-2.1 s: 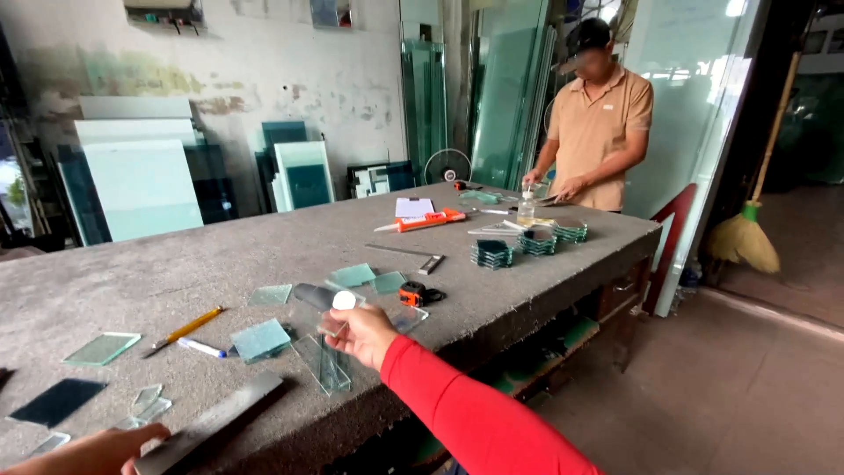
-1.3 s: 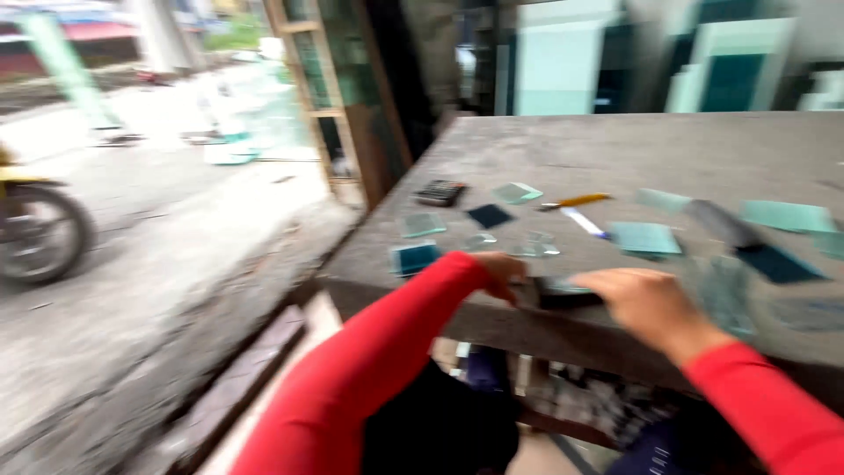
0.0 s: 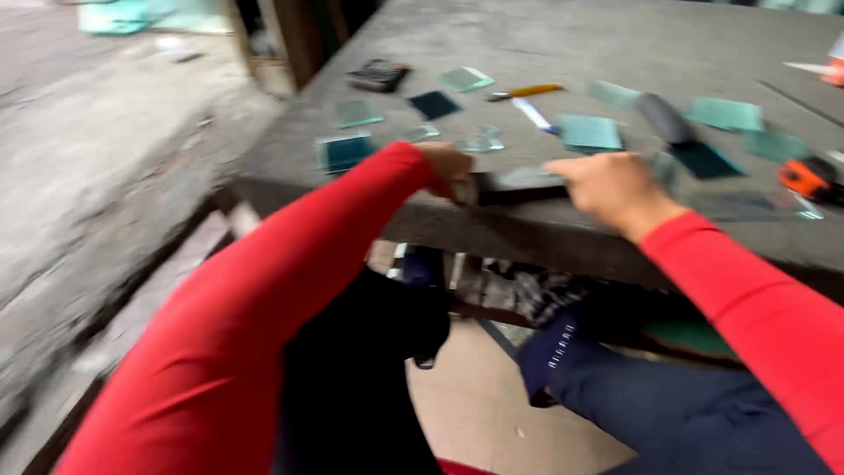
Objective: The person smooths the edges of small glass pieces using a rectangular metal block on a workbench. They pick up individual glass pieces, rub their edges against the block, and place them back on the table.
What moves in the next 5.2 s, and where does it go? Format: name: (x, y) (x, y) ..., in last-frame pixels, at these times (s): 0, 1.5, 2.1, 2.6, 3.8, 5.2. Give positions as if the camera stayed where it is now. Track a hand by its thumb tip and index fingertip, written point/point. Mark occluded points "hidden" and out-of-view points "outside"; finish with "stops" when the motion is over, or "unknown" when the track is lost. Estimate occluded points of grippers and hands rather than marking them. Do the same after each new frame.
clear square glass piece: (538, 173) (564, 141) (540, 171) (552, 169) (535, 174) (571, 167)
left hand: (456, 203)/(464, 179) (549, 156)/(541, 146) (472, 199)/(482, 163) (461, 199)/(471, 172) stops
right hand: (586, 178)/(554, 165) (580, 154)/(571, 136) (563, 167)/(554, 171) (580, 168)/(572, 173) (558, 170)/(544, 173) (595, 155)/(573, 159)

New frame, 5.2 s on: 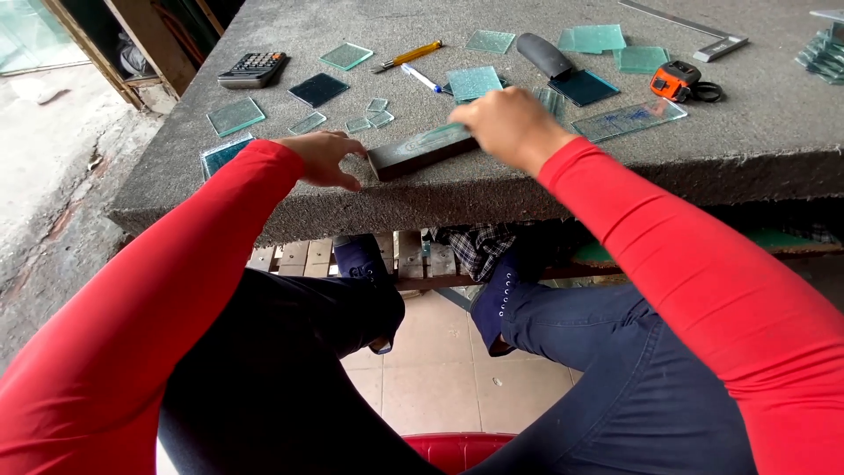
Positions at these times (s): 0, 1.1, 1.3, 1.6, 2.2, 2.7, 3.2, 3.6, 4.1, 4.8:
clear square glass piece: (448, 133) (435, 137) (436, 140) (443, 136) (405, 152) (442, 137) (443, 138) (431, 148) (432, 111) (418, 116)
left hand: (360, 187)/(364, 157) (358, 186)/(361, 156) (358, 186)/(362, 157) (357, 186)/(361, 157) (357, 186)/(362, 159) (357, 187)/(361, 158) (359, 186)/(363, 158) (358, 186)/(362, 157) (389, 142)/(392, 68) (421, 151)/(419, 69)
right hand: (466, 117)/(449, 124) (453, 122)/(443, 129) (451, 128)/(448, 140) (453, 121)/(449, 132) (426, 142)/(425, 155) (458, 129)/(465, 144) (470, 134)/(465, 146) (450, 144)/(452, 156) (452, 123)/(446, 113) (456, 90)/(433, 96)

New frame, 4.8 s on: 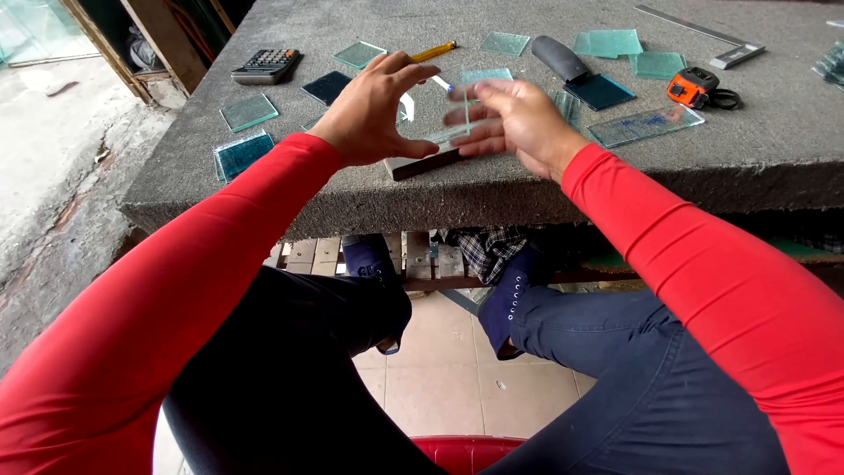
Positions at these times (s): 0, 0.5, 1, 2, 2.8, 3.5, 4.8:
clear square glass piece: (435, 116) (434, 127) (451, 138) (459, 138) (464, 137) (447, 144) (435, 151)
left hand: (437, 152)/(437, 69) (444, 170)/(444, 104) (367, 192)/(368, 153) (367, 187)/(364, 155) stops
right hand: (475, 91)/(451, 96) (461, 122)/(442, 121) (471, 130)/(469, 138) (468, 138)/(465, 144) (474, 141)/(466, 144) (460, 148)/(460, 151) (451, 155)/(451, 157)

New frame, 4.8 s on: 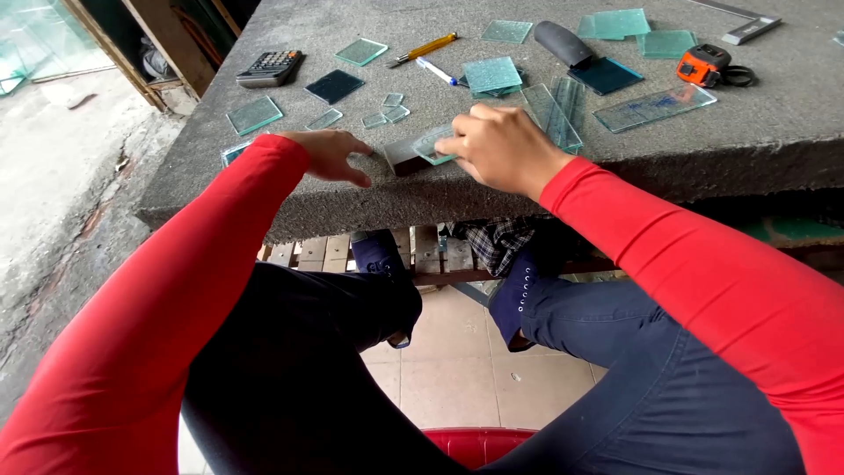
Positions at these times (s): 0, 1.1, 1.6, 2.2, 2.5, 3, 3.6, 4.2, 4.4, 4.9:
clear square glass piece: (437, 145) (450, 134) (441, 141) (443, 142) (440, 140) (436, 139) (454, 127) (444, 128) (447, 132) (451, 134)
left hand: (373, 180)/(370, 153) (372, 180)/(368, 153) (372, 180)/(367, 152) (371, 181)/(366, 153) (370, 181)/(366, 153) (369, 180)/(366, 152) (398, 158)/(393, 113) (441, 132)/(440, 123) (427, 161)/(439, 121) (384, 188)/(384, 142)
right hand: (452, 148)/(453, 150) (465, 131)/(471, 140) (453, 138)/(462, 147) (452, 136)/(459, 145) (446, 133)/(455, 144) (448, 132)/(457, 145) (443, 131)/(440, 126) (461, 116)/(466, 128) (479, 112)/(465, 121) (467, 126)/(466, 140)

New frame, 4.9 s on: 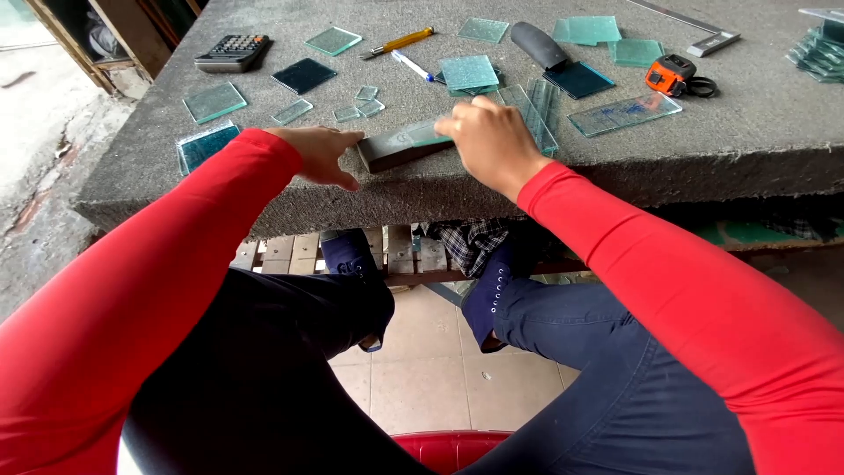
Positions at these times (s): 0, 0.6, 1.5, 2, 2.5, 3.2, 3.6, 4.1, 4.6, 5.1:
clear square glass piece: (430, 132) (431, 130) (437, 129) (430, 135) (427, 136) (419, 116) (406, 140) (409, 136) (445, 86) (205, 99)
left hand: (358, 186)/(359, 137) (358, 182)/(354, 143) (359, 182)/(358, 150) (360, 180)/(359, 149) (356, 179)/(357, 149) (410, 127)/(413, 109) (361, 175)/(369, 128) (348, 186)/(353, 150) (428, 107)/(430, 83) (207, 104)/(214, 102)
right hand: (447, 124)/(445, 139) (448, 117)/(448, 132) (452, 121)/(458, 137) (453, 124)/(453, 140) (455, 126)/(450, 139) (430, 120)/(423, 113) (417, 130)/(423, 133) (432, 132)/(433, 143) (453, 109)/(459, 98) (525, 97)/(518, 98)

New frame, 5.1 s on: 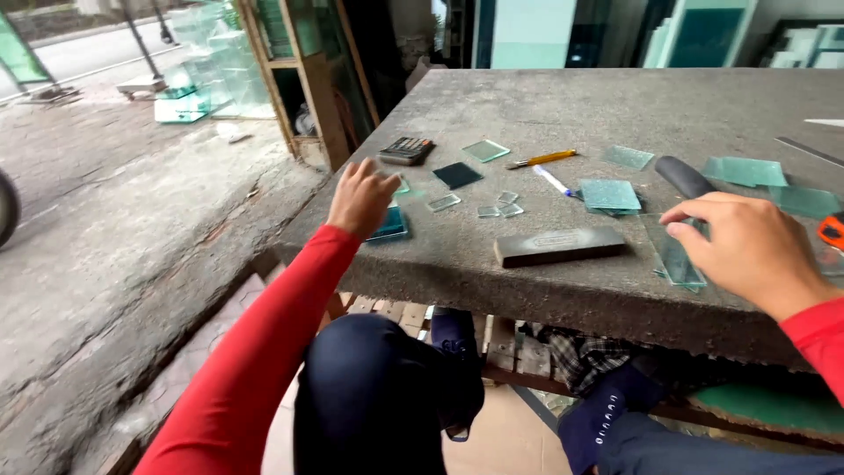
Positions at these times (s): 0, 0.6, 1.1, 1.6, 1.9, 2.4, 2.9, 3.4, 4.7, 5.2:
clear square glass piece: (390, 183) (391, 200) (391, 213) stops
textured pale green glass piece: (609, 194) (609, 194) (635, 193) (625, 198) (622, 197) (654, 165) (631, 181) (564, 239) (566, 241) (600, 215)
left hand: (392, 187)/(396, 186) (571, 182)/(569, 169) (647, 209)/(624, 186) (638, 223)/(624, 186) (635, 221)/(618, 183) (658, 193)/(644, 135) (654, 189)/(608, 180) (482, 249)/(485, 223) (491, 259)/(490, 237) (553, 232)/(562, 196)
right hand: (678, 228)/(669, 227) (674, 255)/(665, 260) (644, 313)/(646, 319) (631, 325)/(647, 325) (629, 328)/(646, 325) (674, 245)/(698, 203) (635, 205)/(626, 180) (616, 248)/(574, 238) (598, 238)/(575, 239) (615, 216)/(599, 199)

